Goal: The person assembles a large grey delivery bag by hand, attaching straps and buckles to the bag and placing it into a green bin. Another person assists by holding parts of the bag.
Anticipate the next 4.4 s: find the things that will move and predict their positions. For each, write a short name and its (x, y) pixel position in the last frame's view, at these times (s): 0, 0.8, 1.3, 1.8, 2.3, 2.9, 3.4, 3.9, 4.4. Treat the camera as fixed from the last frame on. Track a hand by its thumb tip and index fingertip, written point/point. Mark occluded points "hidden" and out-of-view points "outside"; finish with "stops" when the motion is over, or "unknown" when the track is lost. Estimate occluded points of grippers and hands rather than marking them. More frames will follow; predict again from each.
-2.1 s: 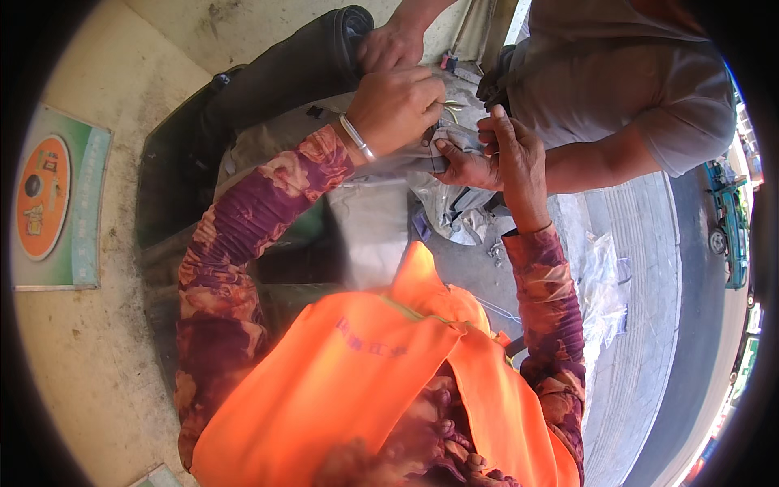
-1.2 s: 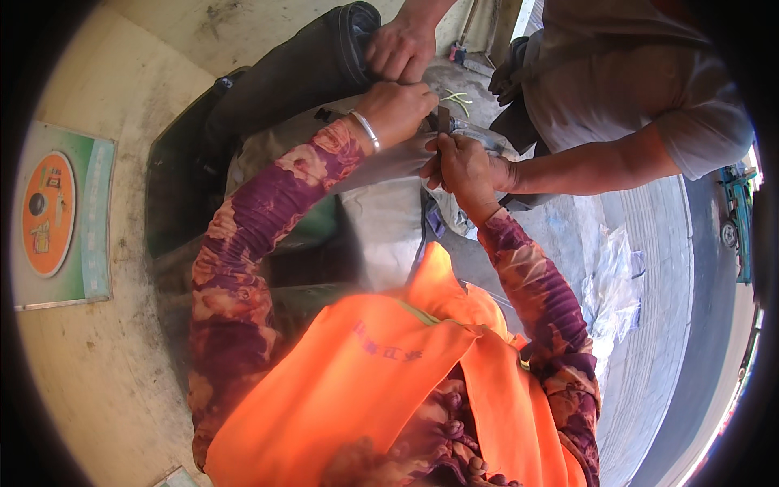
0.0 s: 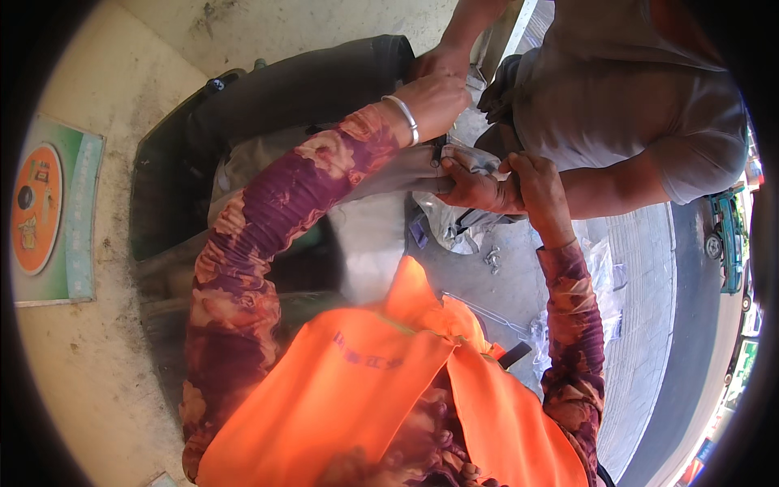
flat rusty knife blade: (439, 134) (477, 128) (483, 117) (464, 110) (457, 113) (458, 114) (482, 105) (518, 191) (531, 245)
large grey fabric and clear plastic bag: (274, 152) (349, 169) (282, 157) (297, 154) (300, 162) (303, 161) (281, 162) (363, 161) (328, 149)
small black buckle: (433, 136) (431, 131) (439, 125) (438, 128) hidden hidden (429, 139) (432, 112) hidden
left hand: (445, 108)/(450, 105) (421, 117)/(423, 117) (415, 132)/(418, 120) (415, 147)/(415, 130) (453, 123)/(437, 129) (447, 131)/(439, 132) (435, 151)/(437, 122) (420, 117)/(424, 103) (408, 242)/(397, 214)
right hand: (506, 165)/(502, 174) (496, 151)/(502, 150) (505, 133)/(509, 133) (487, 122)/(493, 122) (483, 132)/(487, 125) (469, 138)/(472, 135) (498, 127)/(506, 139) (526, 215)/(516, 227) (538, 265)/(529, 269)

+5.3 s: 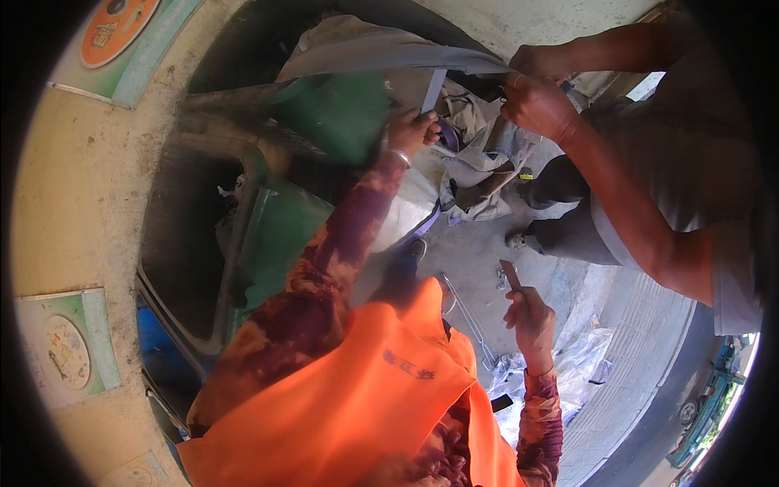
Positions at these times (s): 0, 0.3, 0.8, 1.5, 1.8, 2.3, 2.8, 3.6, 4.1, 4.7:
flat rusty knife blade: (511, 278) (428, 133) (398, 149) (457, 244) (474, 265) (486, 289) (443, 398) (488, 428) (526, 294) (489, 291)
large grey fabric and clear plastic bag: (377, 51) (370, 56) (372, 76) (391, 82) stops
small black buckle: hidden hidden hidden hidden hidden (478, 168) (489, 366) hidden hidden hidden
left hand: (433, 115)/(434, 118) (417, 136)/(418, 143) (390, 151)/(383, 153) (396, 169)/(396, 172) (416, 51)/(405, 56) (500, 152)/(504, 152) (512, 366)/(500, 371) (492, 360)/(485, 357) (485, 218)/(496, 210) (502, 79)/(493, 80)
right hand: (518, 300)/(511, 299) (439, 154)/(445, 155) (406, 162)/(411, 159) (470, 256)/(470, 253) (487, 277)/(487, 281) (489, 309)/(489, 311) (434, 406)/(426, 401) (479, 435)/(473, 431) (529, 318)/(521, 318) (501, 313)/(496, 315)

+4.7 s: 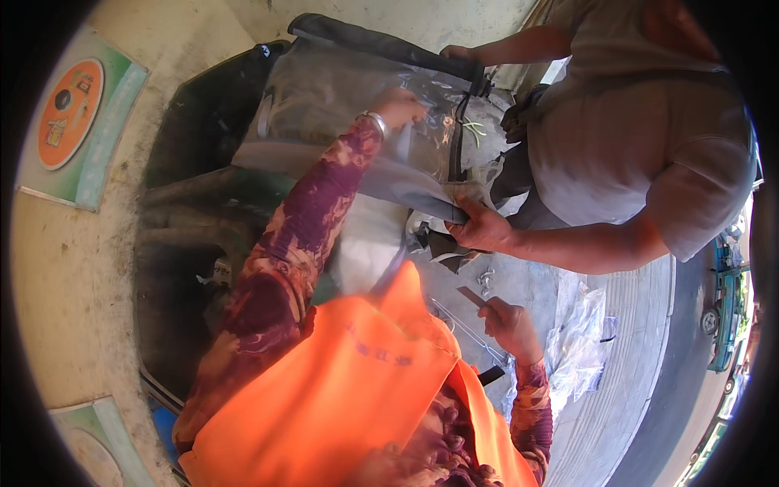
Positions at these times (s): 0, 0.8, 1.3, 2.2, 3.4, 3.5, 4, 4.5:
flat rusty knife blade: (472, 297) (443, 234) (399, 213) hidden (517, 307) (507, 301) (497, 287) (535, 211)
large grey fabric and clear plastic bag: (341, 122) (336, 130) (337, 139) (335, 147) (377, 166) (389, 167) (429, 243) (414, 239)
left hand: (427, 111)/(420, 114) (406, 195)/(376, 181) (375, 225)/(385, 231) (352, 244)/(355, 251) (466, 281)/(461, 278) (422, 261)/(420, 261) (374, 273)/(381, 263) (375, 288)/(377, 282)
right hand: (490, 312)/(485, 315) (457, 252)/(451, 263) (417, 232)/(422, 234) (370, 255)/(375, 247) (517, 315)/(508, 320) (508, 310)/(498, 314) (493, 296)/(485, 301) (533, 224)/(525, 226)

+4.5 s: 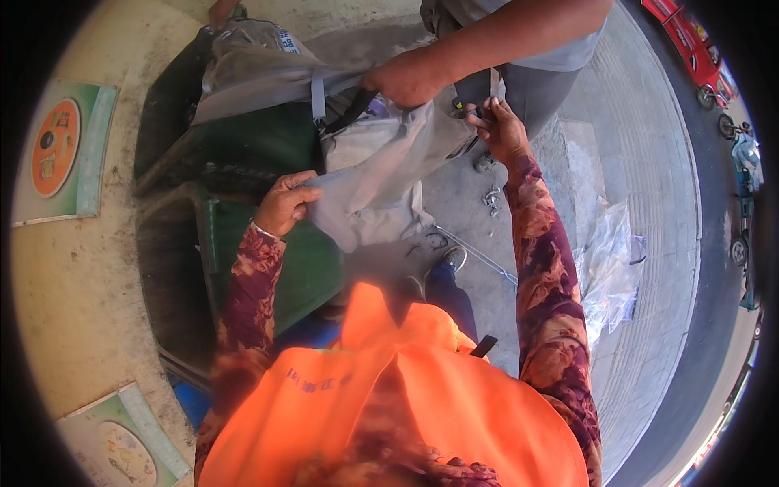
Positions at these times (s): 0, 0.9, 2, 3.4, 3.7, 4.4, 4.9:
flat rusty knife blade: (494, 85) (483, 197) (273, 185) (245, 295) (220, 299) (240, 299) (263, 324)
large grey fabric and clear plastic bag: (353, 134) (322, 125) (236, 196) (242, 253) (236, 253) (224, 254) (234, 263)
left hand: (316, 190)/(319, 184) (458, 203)/(444, 203) (290, 281)/(283, 288) (264, 371)/(260, 379) (265, 362)/(242, 367) (262, 348)/(256, 345) (278, 338)/(277, 335)
right hand: (497, 100)/(488, 104) (481, 210)/(472, 214) (285, 196)/(278, 207) (265, 307)/(263, 315) (236, 307)/(235, 311) (258, 306)/(263, 315) (288, 335)/(288, 332)

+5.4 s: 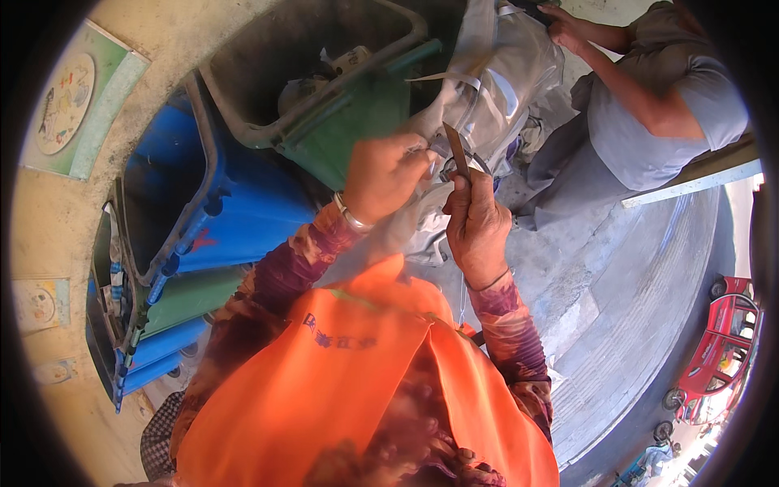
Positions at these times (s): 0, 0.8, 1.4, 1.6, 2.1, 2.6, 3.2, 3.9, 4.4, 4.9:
flat rusty knife blade: (456, 151) (497, 170) (508, 167) (497, 145) (499, 134) (465, 112) (478, 160) (444, 163) (391, 133) (346, 138)
large grey fabric and clear plastic bag: (487, 91) (531, 103) (537, 110) (538, 108) (518, 90) (485, 69) (487, 81) (490, 99) (469, 87) (426, 70)
left hand: (429, 155)/(423, 160) (489, 171)/(494, 173) (498, 174)/(498, 171) (488, 170)/(489, 162) (442, 152)/(445, 156) (383, 135)/(390, 139) (429, 153)/(428, 157) (426, 160)/(427, 163) (377, 154)/(379, 154) (335, 148)/(335, 148)
right hand: (452, 184)/(458, 177) (501, 199)/(510, 180) (510, 203)/(520, 189) (506, 188)/(515, 186) (486, 155)/(476, 148) (453, 124)/(448, 142) (471, 175)/(453, 182) (441, 183)/(437, 203) (395, 163)/(401, 171) (351, 160)/(359, 160)

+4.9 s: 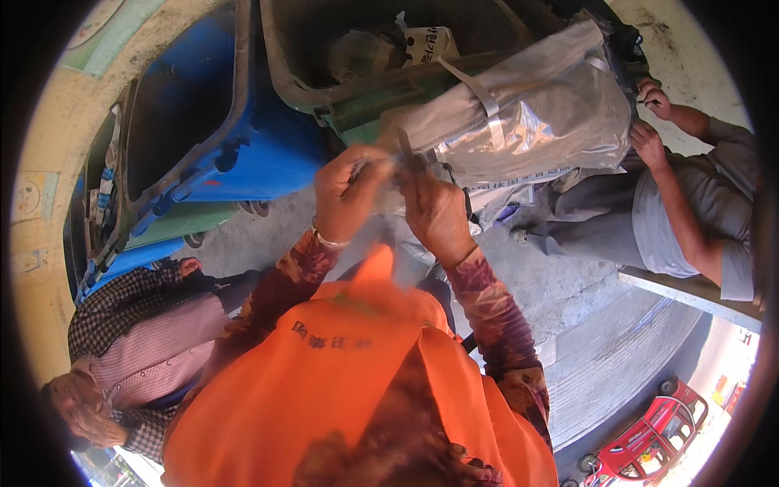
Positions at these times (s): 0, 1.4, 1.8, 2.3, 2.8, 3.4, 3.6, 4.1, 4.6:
flat rusty knife blade: (405, 146) (449, 133) (406, 74) (364, 67) (364, 61) (382, 19) (388, 25) (390, 22) outside
large grey fabric and clear plastic bag: (529, 119) (528, 132) (540, 139) (547, 132) (571, 131) (576, 123) (575, 121) (581, 129) (593, 124)
left hand: (392, 161)/(392, 161) (355, 174)/(356, 171) (365, 178)/(369, 176) (418, 190)/(405, 190) (427, 182)/(413, 183) (437, 164)/(418, 155) (412, 159)/(413, 144) (453, 145)/(428, 139) (478, 124)/(455, 134)
right hand: (402, 175)/(410, 177) (443, 172)/(444, 185) (417, 108)/(427, 106) (377, 90)/(400, 94) (382, 87)/(404, 90) (399, 43)/(420, 53) (404, 50)/(424, 58) (407, 47)/(426, 59) outside/(415, 12)

